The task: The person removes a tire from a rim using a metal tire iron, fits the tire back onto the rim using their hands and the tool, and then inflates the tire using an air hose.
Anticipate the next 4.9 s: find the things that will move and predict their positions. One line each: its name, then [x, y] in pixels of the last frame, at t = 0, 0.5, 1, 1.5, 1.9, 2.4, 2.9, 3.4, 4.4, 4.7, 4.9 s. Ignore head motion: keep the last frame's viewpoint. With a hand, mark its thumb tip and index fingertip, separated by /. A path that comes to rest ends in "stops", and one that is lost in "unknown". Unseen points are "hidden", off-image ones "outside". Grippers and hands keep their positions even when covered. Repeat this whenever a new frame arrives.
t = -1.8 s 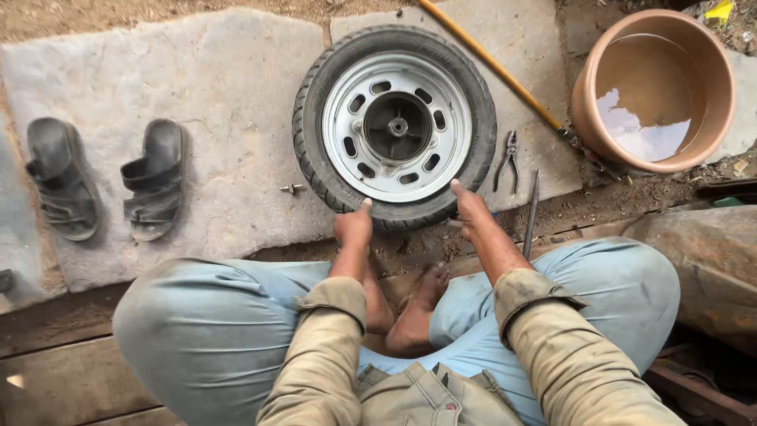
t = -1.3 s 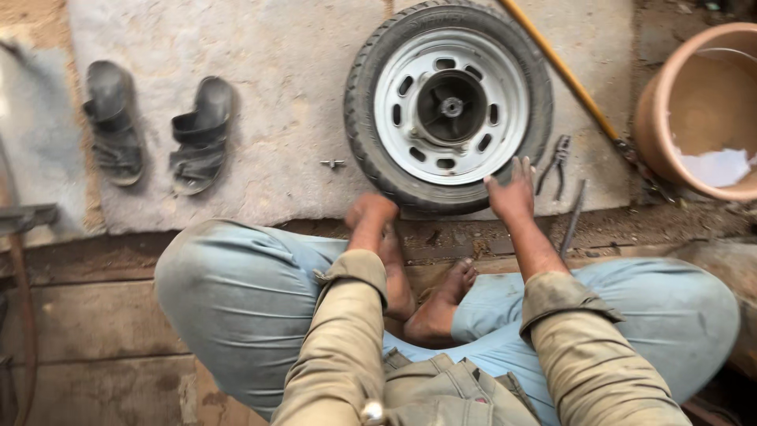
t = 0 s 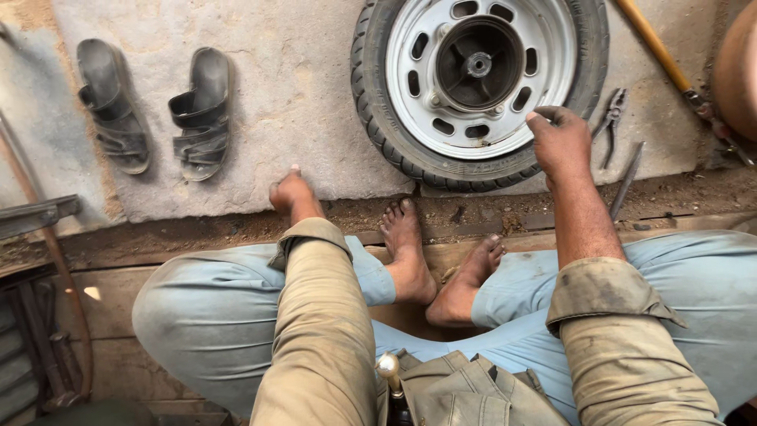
small metal valve tool: hidden hidden hidden [313, 186] [372, 180] [493, 168] hidden hidden [470, 142] [482, 143] hidden
left hand: [291, 178]/[296, 178] [292, 175]/[297, 180] [282, 176]/[292, 183] [302, 175]/[304, 175] [305, 152]/[299, 161] [508, 177]/[500, 166] [460, 157]/[458, 144] [460, 144]/[457, 136] [468, 135]/[471, 123] [477, 131]/[482, 124] [467, 127]/[468, 119]
right hand: [530, 116]/[537, 110] [528, 121]/[531, 116] [524, 121]/[524, 116] [524, 123]/[526, 117] [518, 129]/[521, 119] [510, 162]/[509, 156] [560, 158]/[556, 155] [522, 161]/[526, 150] [514, 150]/[518, 139] [517, 150]/[518, 140] [543, 147]/[543, 138]

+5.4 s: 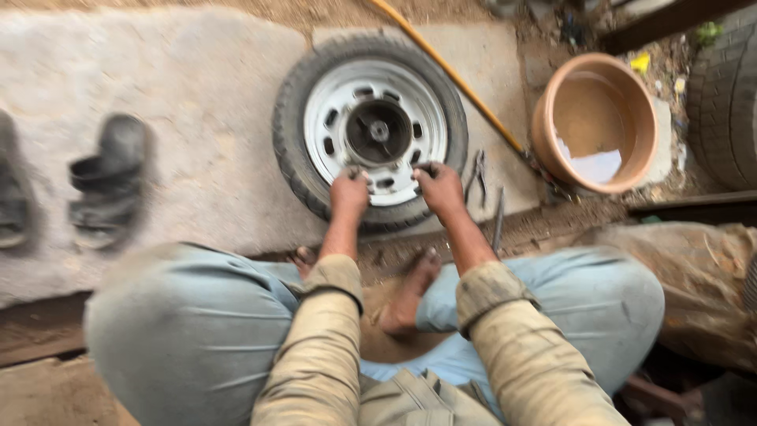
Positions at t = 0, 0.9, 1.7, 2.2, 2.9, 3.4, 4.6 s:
left hand: [366, 174]/[360, 171] [381, 188]/[377, 172] [375, 205]/[363, 184] [376, 207]/[364, 186] stops
right hand: [417, 175]/[417, 171] [399, 176]/[400, 173] [403, 185]/[404, 179] [405, 187]/[404, 183] [406, 185]/[406, 181] stops

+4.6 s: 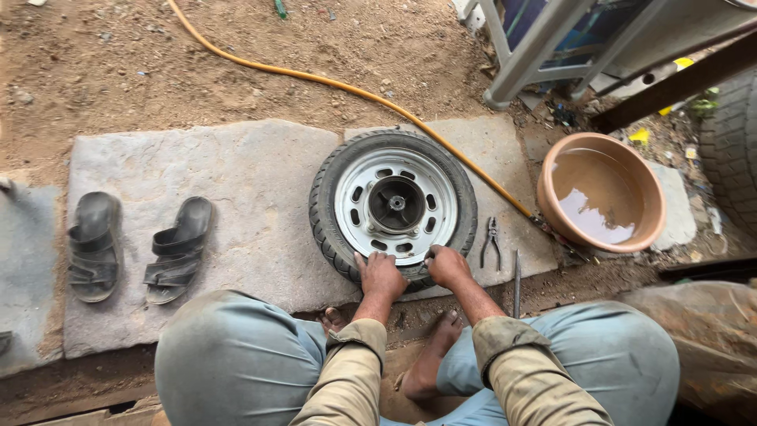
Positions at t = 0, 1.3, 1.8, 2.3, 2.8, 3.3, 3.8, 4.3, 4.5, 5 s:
left hand: [404, 281]/[391, 261] [405, 289]/[413, 258] [405, 286]/[403, 259] stops

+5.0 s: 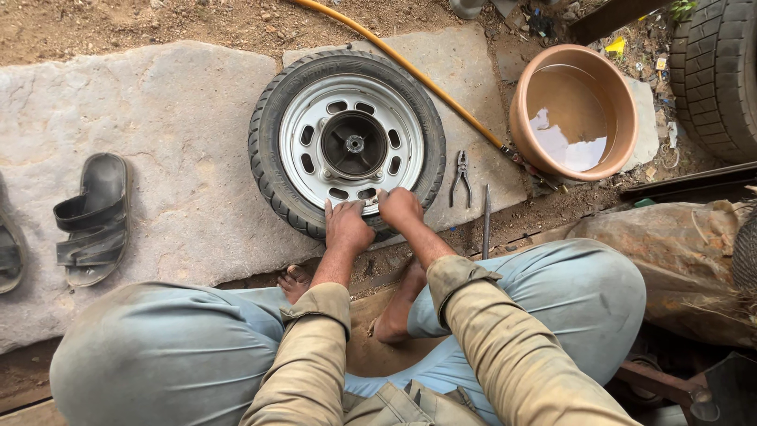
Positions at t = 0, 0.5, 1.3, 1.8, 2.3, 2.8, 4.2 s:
orange air hose with metal nozzle: [438, 90] [438, 90] [432, 104] [423, 108] [442, 57] [499, 61] [449, 48]
left hand: [367, 230]/[363, 201] [381, 236]/[365, 200] [388, 232]/[353, 192] [387, 228]/[358, 193] [387, 228]/[359, 188] [416, 240]/[408, 241] [385, 205]/[375, 205]
right hand: [379, 192]/[389, 203] [390, 178]/[401, 184] [468, 152]/[480, 148] [469, 158]/[482, 158] [452, 111]/[462, 119] [454, 111]/[461, 136] [422, 93]/[426, 131]

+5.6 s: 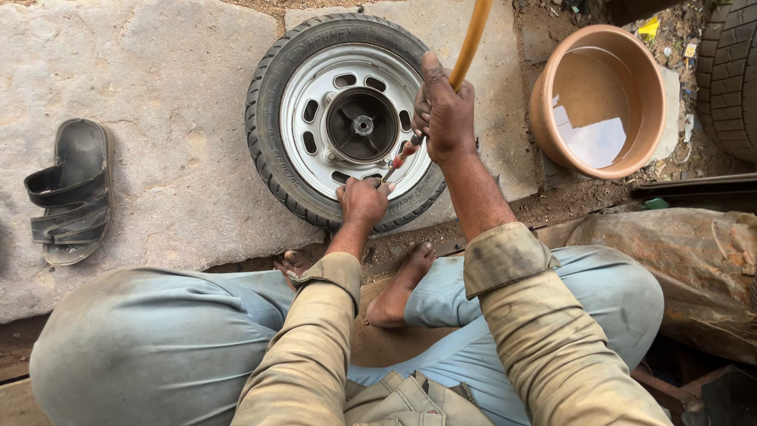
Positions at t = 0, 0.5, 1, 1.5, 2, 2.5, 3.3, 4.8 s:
orange air hose with metal nozzle: [472, 38] [465, 41] [415, 54] [414, 65] [424, 37] [424, 37] [425, 42] [431, 34]
right hand: [430, 59]/[433, 100] [433, 44]/[431, 81] [382, 60]/[391, 99] [386, 57]/[390, 85] [386, 47]/[400, 79] [388, 46]/[397, 75] stops

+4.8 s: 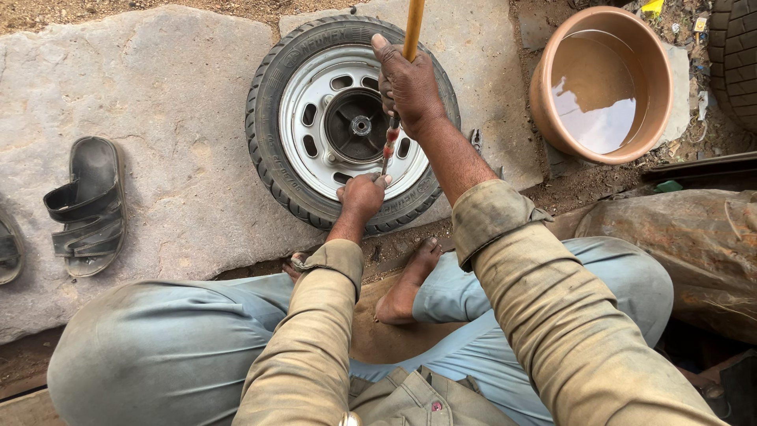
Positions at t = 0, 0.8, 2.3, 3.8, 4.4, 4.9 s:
scooter wheel with black tire and silver rim: [354, 123] [354, 123] [362, 124] [280, 60] [251, 102] [262, 138]
orange air hose with metal nozzle: [414, 26] [411, 23] [508, 44] [575, 71] stops
left hand: [388, 177]/[382, 181] [389, 176]/[383, 180] [295, 159]/[285, 171] [322, 58]/outside [316, 105]/[131, 29] [332, 138]/[162, 73]
right hand: [377, 40]/[389, 72] [376, 38]/[388, 71] [505, 135]/[516, 136] [387, 128]/[379, 128] [428, 53]/outside [423, 175]/[422, 157]

